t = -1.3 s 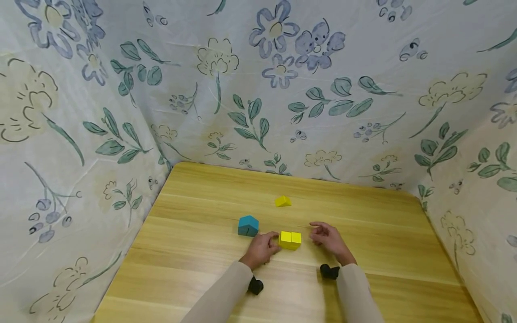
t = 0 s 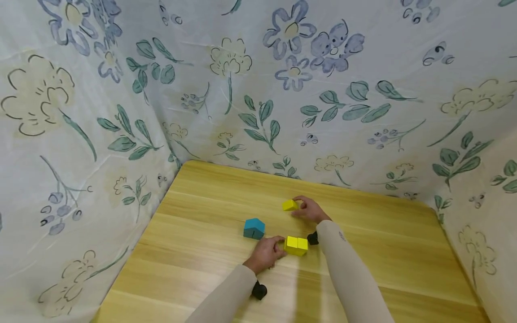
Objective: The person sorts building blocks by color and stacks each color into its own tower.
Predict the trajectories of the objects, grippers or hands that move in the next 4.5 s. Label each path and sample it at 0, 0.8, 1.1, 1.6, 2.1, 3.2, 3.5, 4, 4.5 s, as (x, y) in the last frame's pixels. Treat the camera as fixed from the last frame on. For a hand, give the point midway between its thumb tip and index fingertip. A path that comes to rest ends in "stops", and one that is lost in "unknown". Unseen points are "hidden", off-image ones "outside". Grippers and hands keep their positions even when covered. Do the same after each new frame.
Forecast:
yellow triangular block: (290, 205) (290, 207) (291, 208) (296, 206) (302, 212) (297, 241) stops
right hand: (297, 207) (297, 209) (298, 209) (303, 209) (310, 215) (304, 243) (303, 244) stops

